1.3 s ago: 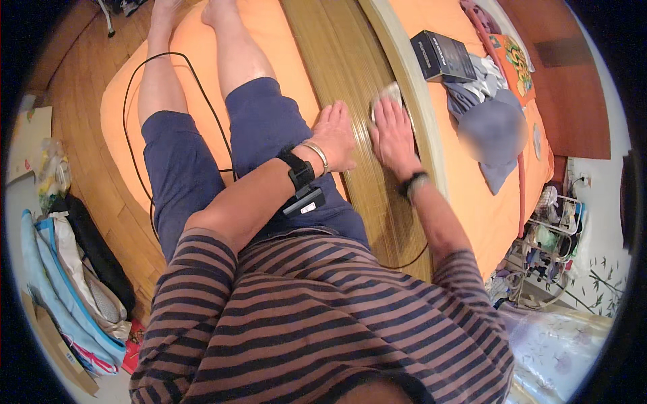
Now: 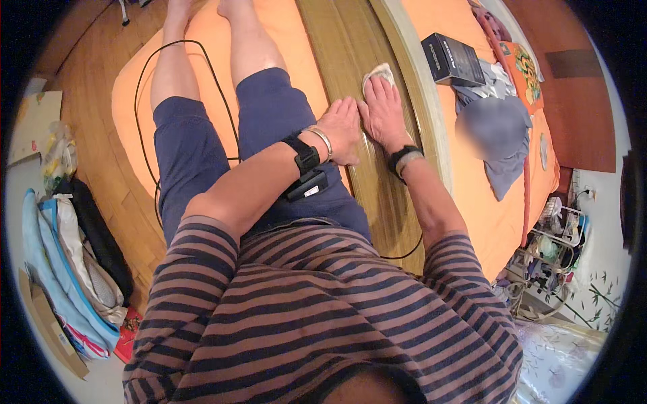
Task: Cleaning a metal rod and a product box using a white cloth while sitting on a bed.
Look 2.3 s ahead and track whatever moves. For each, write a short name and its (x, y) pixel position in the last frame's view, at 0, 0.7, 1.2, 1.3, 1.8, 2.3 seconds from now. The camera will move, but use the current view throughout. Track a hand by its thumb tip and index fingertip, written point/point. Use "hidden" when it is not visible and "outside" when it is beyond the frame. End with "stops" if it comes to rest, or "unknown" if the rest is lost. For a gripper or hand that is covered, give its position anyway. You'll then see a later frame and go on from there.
white cloth: (379, 77) (381, 136) (382, 138) (388, 187) (373, 130) (383, 181)
left hand: (352, 158)/(348, 112) (349, 159)/(345, 106) (338, 174)/(349, 116) (338, 179)/(351, 124) (330, 125)/(340, 104) (330, 153)/(350, 122)
right hand: (361, 105)/(370, 83) (365, 167)/(369, 144) (367, 170)/(369, 147) (374, 219)/(377, 194) (357, 166)/(361, 140) (365, 215)/(370, 188)

